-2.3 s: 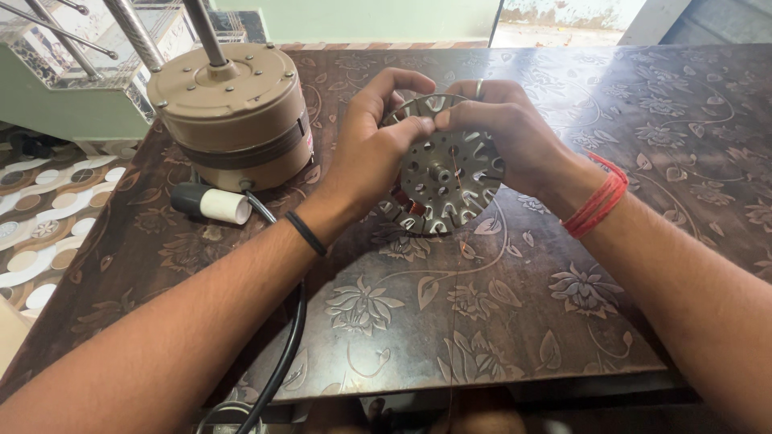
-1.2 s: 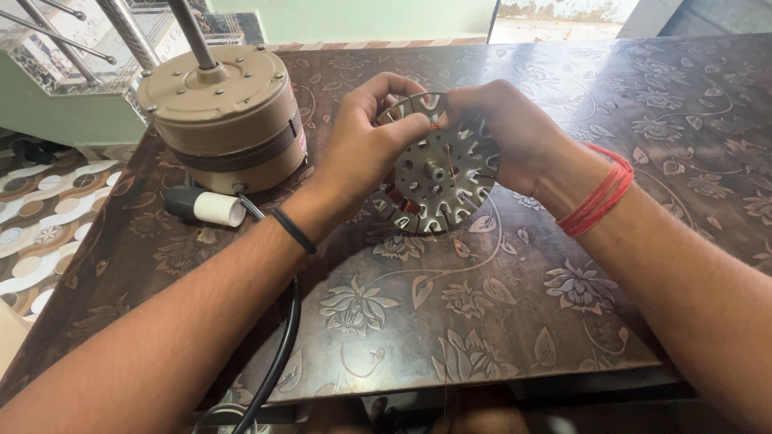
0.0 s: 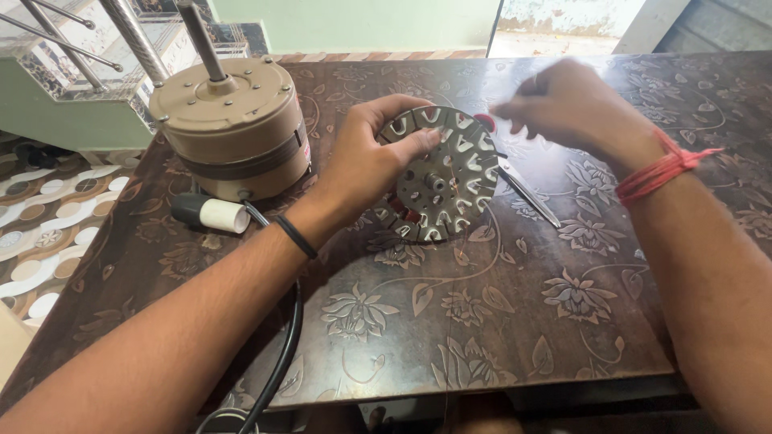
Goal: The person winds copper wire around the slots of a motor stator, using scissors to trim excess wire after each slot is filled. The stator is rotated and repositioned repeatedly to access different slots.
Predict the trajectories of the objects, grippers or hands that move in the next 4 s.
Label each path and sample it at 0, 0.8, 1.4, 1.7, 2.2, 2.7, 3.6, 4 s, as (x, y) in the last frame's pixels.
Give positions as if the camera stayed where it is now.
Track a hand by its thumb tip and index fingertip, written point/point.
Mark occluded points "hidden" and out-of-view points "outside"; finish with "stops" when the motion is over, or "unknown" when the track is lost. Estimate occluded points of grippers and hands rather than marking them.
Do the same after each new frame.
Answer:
scissors with red and black handles: (507, 169) (564, 23) (516, 33) (502, 41) (511, 48) (513, 51) (523, 53) (570, 51)
left hand: (439, 133)/(439, 112) (418, 133)/(438, 113) (431, 133)/(447, 104) (438, 145)/(453, 112) (432, 140)/(446, 110) (440, 137)/(445, 109) (442, 140)/(445, 117) (420, 127)/(423, 136)
right hand: (492, 113)/(508, 123) (563, 18)/outside outside/(521, 19) (499, 19)/(496, 27) (477, 57)/(475, 84) (481, 61)/(475, 86) (502, 58)/(487, 83) (539, 46)/(519, 58)

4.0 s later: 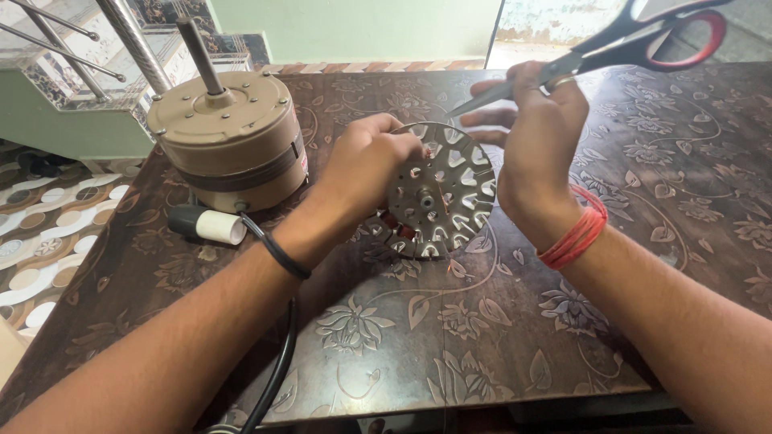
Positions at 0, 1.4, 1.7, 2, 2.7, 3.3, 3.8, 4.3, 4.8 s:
round metal motor stator with shaft: (431, 190) (409, 195) (409, 196) (408, 197) (399, 194) (423, 187) (440, 178) (426, 174) (429, 174)
scissors with red and black handles: (560, 70) (524, 61) (511, 64) (484, 69) (498, 74) (538, 62) (504, 143) (528, 215) (528, 215)
thin copper wire: (443, 200) (355, 248) (357, 249) (355, 252) (354, 246) hidden hidden hidden hidden
left hand: (414, 142)/(417, 150) (388, 154)/(429, 137) (391, 153)/(430, 140) (394, 150)/(435, 141) (377, 148)/(408, 141) (390, 145)/(404, 136) (428, 144)/(402, 124) (417, 135)/(390, 124) (404, 131)/(399, 118)
right hand: (530, 65)/(511, 75) (520, 48)/(496, 64) (508, 56)/(480, 78) (475, 85)/(456, 108) (464, 113)/(452, 126) (526, 45)/(518, 69) (512, 167)/(534, 180) (481, 97)/(487, 113) (439, 134)/(430, 136)

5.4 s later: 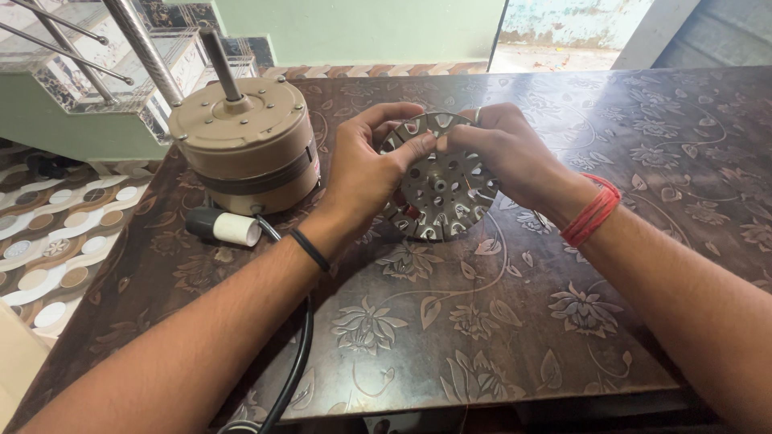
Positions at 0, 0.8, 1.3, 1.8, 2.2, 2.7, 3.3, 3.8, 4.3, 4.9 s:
right hand: (447, 139)/(445, 158) (451, 138)/(442, 150) (450, 138)/(444, 147) (449, 138)/(442, 151) (450, 142)/(443, 152) (439, 144)/(432, 148) (445, 149)/(438, 152) (451, 148)/(443, 153) (443, 131)/(439, 149) (448, 127)/(449, 145)

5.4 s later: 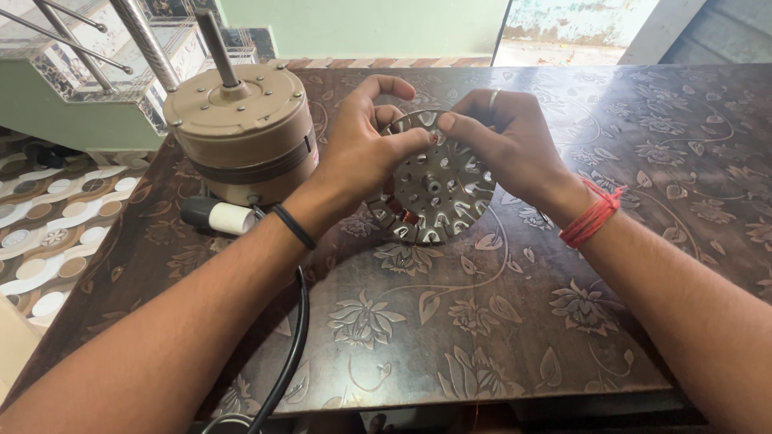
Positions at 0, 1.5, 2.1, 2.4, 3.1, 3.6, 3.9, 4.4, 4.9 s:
thin copper wire: hidden (456, 137) (447, 124) (450, 113) (457, 112) (458, 115) (454, 118) stops
left hand: (425, 138)/(410, 98) (424, 149)/(444, 157) (420, 135)/(443, 126) (413, 131)/(433, 89) (419, 134)/(448, 107) (413, 124)/(431, 106) (418, 122)/(429, 106) (410, 110)/(429, 124) (427, 125)/(436, 130)
right hand: (446, 119)/(447, 133) (463, 103)/(475, 104) (463, 105)/(472, 99) (457, 93)/(473, 93) (467, 95)/(472, 97) (467, 108)/(470, 108) (464, 114)/(469, 117) (464, 112)/(466, 117) (464, 118)/(466, 123)

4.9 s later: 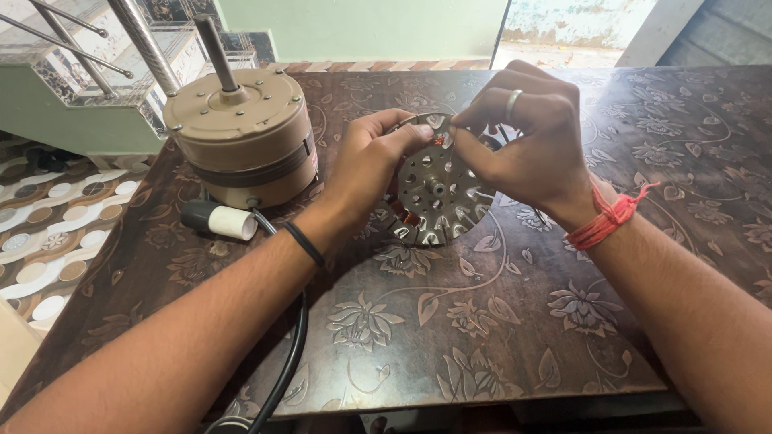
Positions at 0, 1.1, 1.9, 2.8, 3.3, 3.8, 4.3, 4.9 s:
thin copper wire: (450, 125) (444, 142) (445, 148) (431, 169) (437, 183) (438, 182) (453, 183) (448, 192)
left hand: (424, 129)/(433, 134) (418, 124)/(434, 153) (430, 141)/(426, 117) (424, 142)/(435, 130) (429, 138)/(430, 115) (429, 147)/(429, 118) (429, 144)/(428, 121) (428, 140)/(435, 123)
right hand: (461, 121)/(463, 127) (456, 133)/(455, 138) (456, 144)/(456, 147) (439, 131)/(441, 119) (448, 134)/(440, 140) (445, 147)/(438, 152) (448, 140)/(436, 149) (447, 141)/(438, 154)

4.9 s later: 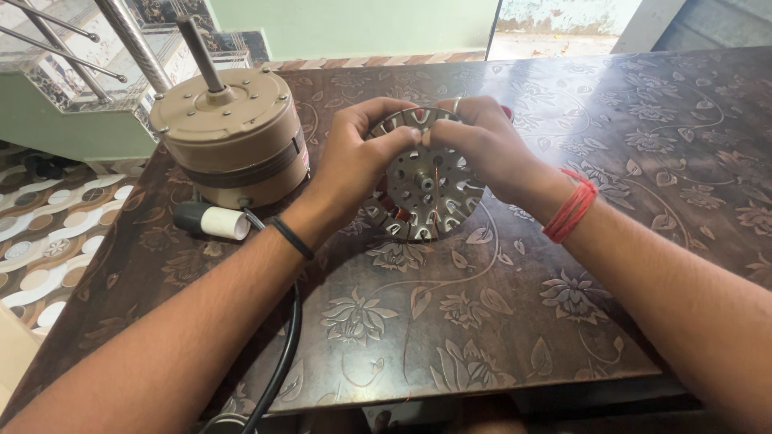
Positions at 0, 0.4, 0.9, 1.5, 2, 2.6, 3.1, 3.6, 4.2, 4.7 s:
scissors with red and black handles: (507, 115) (507, 115) (498, 154) (519, 27) (485, 51) (494, 27) (490, 34) (516, 55) (538, 59) (545, 44)
left hand: (414, 131)/(421, 114) (409, 128)/(419, 114) (408, 129)/(418, 113) (405, 129)/(417, 115) (409, 136)/(420, 123) (412, 132)/(423, 117) (414, 130)/(421, 117) (419, 136)/(422, 118) (432, 140)/(427, 119) (425, 138)/(425, 119)
right hand: (435, 131)/(426, 146) (475, 77)/(474, 105) (494, 156)/(514, 153) (535, 2)/(513, 35) (476, 51)/(484, 37) (458, 67)/(468, 54) (453, 66)/(452, 75) (463, 82)/(452, 106) (493, 73)/(485, 96) (507, 51)/(495, 64)

